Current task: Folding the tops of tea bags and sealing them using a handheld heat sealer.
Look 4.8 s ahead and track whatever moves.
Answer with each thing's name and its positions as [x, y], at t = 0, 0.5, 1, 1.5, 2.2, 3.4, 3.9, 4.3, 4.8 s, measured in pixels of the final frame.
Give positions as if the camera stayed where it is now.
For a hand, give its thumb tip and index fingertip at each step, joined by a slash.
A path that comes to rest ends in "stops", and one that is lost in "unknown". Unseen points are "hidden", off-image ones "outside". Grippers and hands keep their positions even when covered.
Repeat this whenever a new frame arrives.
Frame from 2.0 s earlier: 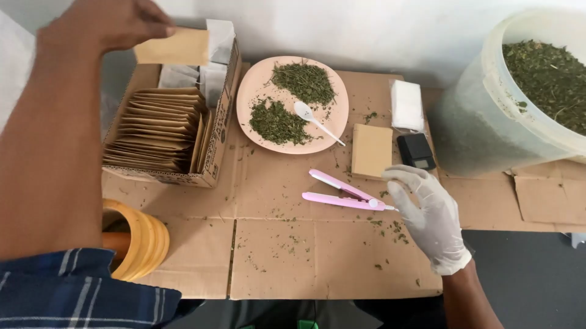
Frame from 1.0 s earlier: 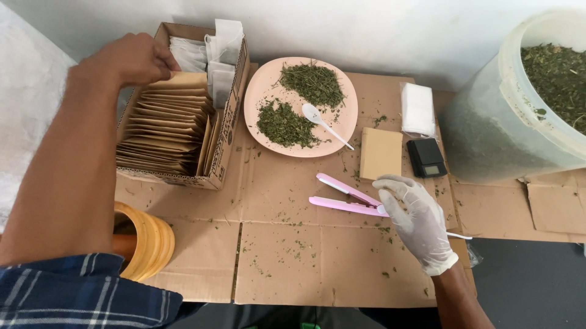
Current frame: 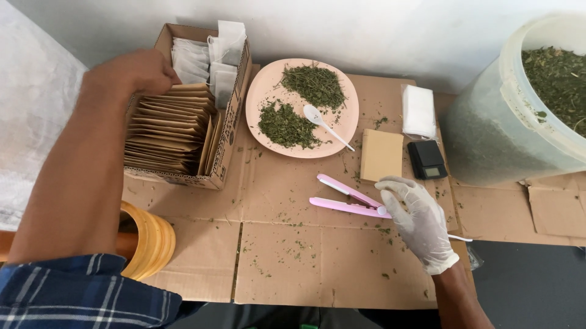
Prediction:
left hand: [158, 84]/[181, 86] [185, 75]/[202, 58] [186, 78]/[186, 77] [187, 76]/[188, 63] [217, 61]/[226, 59] [208, 79]/[200, 61] [197, 60]/[203, 59] [204, 47]/[211, 50] [208, 55]/[213, 60]
right hand: [386, 194]/[377, 188] [386, 196]/[376, 189] [382, 195]/[374, 188] [380, 197]/[373, 189] [377, 199]/[371, 192] [372, 201]/[367, 193] [372, 201]/[366, 194] stops

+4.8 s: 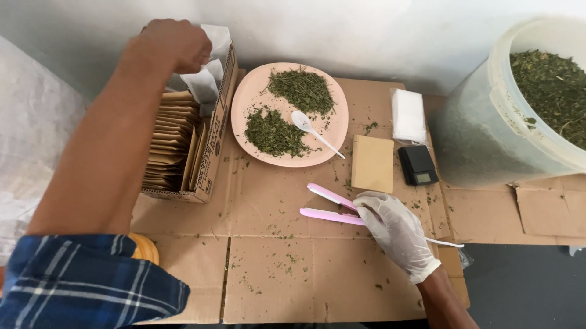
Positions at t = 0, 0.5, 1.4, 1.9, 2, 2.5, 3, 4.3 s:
white filled tea bag: [201, 85] [197, 82] [206, 89] [202, 90] [202, 90] [202, 90] [198, 79] [201, 60]
left hand: [189, 61]/[195, 65] [189, 56]/[202, 59] [209, 64]/[219, 63] [144, 55]/[159, 49] [153, 60]/[155, 52] [182, 66]/[182, 76] [180, 78]/[179, 74] [190, 52]/[189, 48]
right hand: [362, 212]/[355, 205] [369, 208]/[362, 199] [367, 210]/[361, 198] [367, 209]/[361, 199] [366, 209]/[360, 199] [367, 208]/[361, 198] [371, 208]/[364, 198] [374, 208]/[367, 199]

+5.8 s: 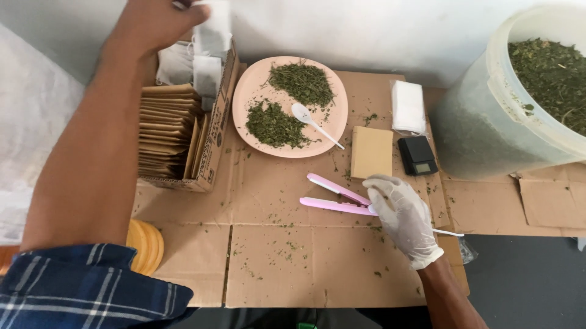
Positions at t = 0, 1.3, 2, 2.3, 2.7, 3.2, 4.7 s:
white filled tea bag: [212, 22] [354, 197] [346, 196] [338, 196] [301, 174] [299, 181] [321, 211]
left hand: [207, 12]/[195, 3] [321, 174]/[331, 168] [337, 209]/[334, 162] [332, 205]/[324, 160] [297, 181]/[298, 135] [294, 189]/[292, 145] [317, 214]/[330, 177]
right hand: [372, 193]/[365, 186] [363, 190]/[357, 193] [354, 195]/[350, 193] [349, 195]/[346, 190] [349, 216]/[363, 183] [347, 213]/[353, 189] [340, 214]/[345, 194]

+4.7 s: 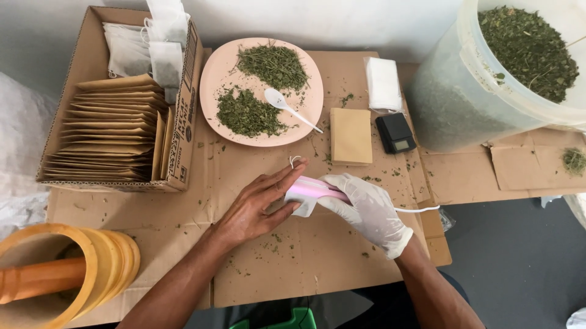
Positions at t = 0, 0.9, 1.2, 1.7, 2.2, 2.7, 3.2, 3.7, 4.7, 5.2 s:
pink handheld heat sealer: [322, 190] [313, 182] [309, 181] [305, 182] [302, 183] [299, 182] [299, 182] [304, 178] stops
white filled tea bag: [301, 200] [292, 187] [291, 188] stops
left hand: [297, 204]/[306, 165] [291, 192]/[292, 150] [292, 189]/[290, 148] [289, 187]/[289, 149] [288, 186]/[289, 145] [288, 186]/[288, 145] [287, 186]/[288, 145] [287, 183]/[285, 141] stops
right hand: [321, 201]/[325, 180] [313, 192]/[318, 172] [311, 191]/[315, 172] [309, 192]/[313, 172] [308, 189]/[310, 174] [308, 187]/[305, 181] [311, 186]/[307, 183] [309, 187]/[313, 168] stops

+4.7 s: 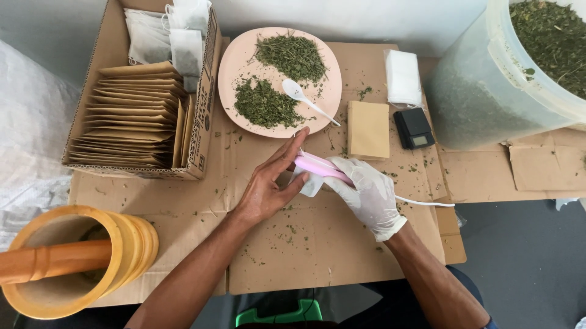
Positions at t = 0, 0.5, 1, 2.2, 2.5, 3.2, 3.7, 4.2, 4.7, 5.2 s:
pink handheld heat sealer: [328, 169] [328, 168] [324, 169] [316, 168] [310, 162] [305, 161] stops
white filled tea bag: [309, 182] [308, 181] [306, 182] [298, 179] [294, 173] [288, 171] [293, 173] stops
left hand: [307, 175]/[305, 130] [306, 174]/[305, 130] [304, 172]/[301, 128] [297, 170]/[291, 125] [291, 166]/[288, 122] [286, 161]/[284, 119] [288, 165]/[283, 121] stops
right hand: [327, 180]/[332, 161] [326, 179]/[330, 160] [327, 177]/[333, 158] [323, 175]/[330, 155] [317, 169]/[323, 149] [308, 168]/[314, 149] [310, 166]/[308, 161] [306, 167]/[306, 160] stops

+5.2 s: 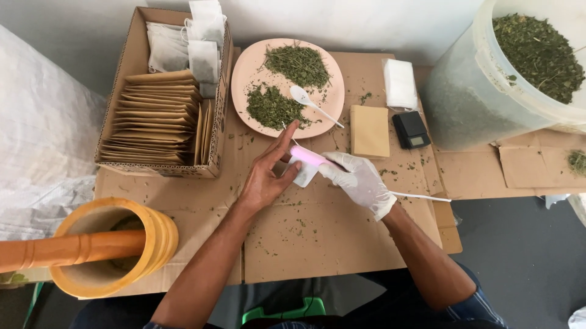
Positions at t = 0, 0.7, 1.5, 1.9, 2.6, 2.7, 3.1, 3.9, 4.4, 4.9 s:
pink handheld heat sealer: [317, 159] [351, 167] [372, 202] [372, 202] [372, 202] [372, 202] [372, 202] [372, 202] [372, 202] hidden
white filled tea bag: [303, 171] [298, 160] [293, 156] [295, 158] [318, 167] [328, 175] [324, 185] [343, 161] [325, 177] hidden
brown paper envelope: [370, 131] [370, 131] [370, 131] [371, 131] [358, 137] [344, 147] [307, 192] [291, 187] [301, 198] [306, 182]
left hand: [297, 161]/[293, 122] [290, 159]/[280, 119] [285, 155]/[272, 113] [287, 155]/[275, 114] [309, 164]/[302, 114] [318, 173]/[315, 122] [314, 179]/[318, 131] [291, 182]/[250, 120] [295, 189]/[268, 127] [309, 196]/[312, 157]
right hand: [313, 168]/[316, 158] [343, 178]/[348, 150] [377, 158]/[381, 134] [373, 162]/[372, 141] [377, 130]/[375, 119] [356, 138]/[355, 127] [326, 158]/[320, 148] [345, 161]/[339, 137] [324, 184]/[316, 177] [317, 182]/[316, 181]

